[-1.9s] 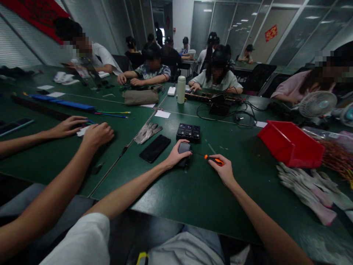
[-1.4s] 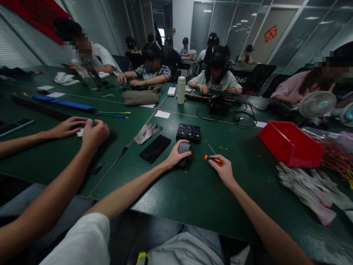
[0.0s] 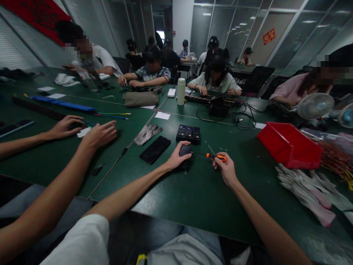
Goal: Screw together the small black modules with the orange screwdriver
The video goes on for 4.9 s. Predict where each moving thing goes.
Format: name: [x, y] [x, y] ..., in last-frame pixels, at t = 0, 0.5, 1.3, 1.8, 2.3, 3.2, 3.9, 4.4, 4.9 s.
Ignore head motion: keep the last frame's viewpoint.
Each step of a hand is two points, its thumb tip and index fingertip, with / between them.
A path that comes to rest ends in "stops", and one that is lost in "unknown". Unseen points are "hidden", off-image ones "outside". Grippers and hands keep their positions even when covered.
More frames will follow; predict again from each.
right hand: [216, 159]/[217, 155] [217, 157]/[215, 157] [217, 157]/[216, 155] [218, 156]/[216, 158] [217, 158]/[217, 156] [217, 157]/[217, 156] [214, 154]/[213, 158] [215, 153]/[215, 151] [220, 151]/[218, 157]

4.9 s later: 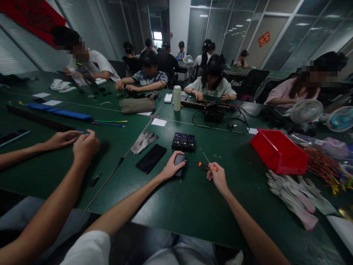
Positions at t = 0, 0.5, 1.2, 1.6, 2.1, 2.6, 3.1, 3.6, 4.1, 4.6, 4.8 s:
right hand: [210, 164]/[209, 169] [209, 165]/[209, 162] [208, 163]/[207, 165] stops

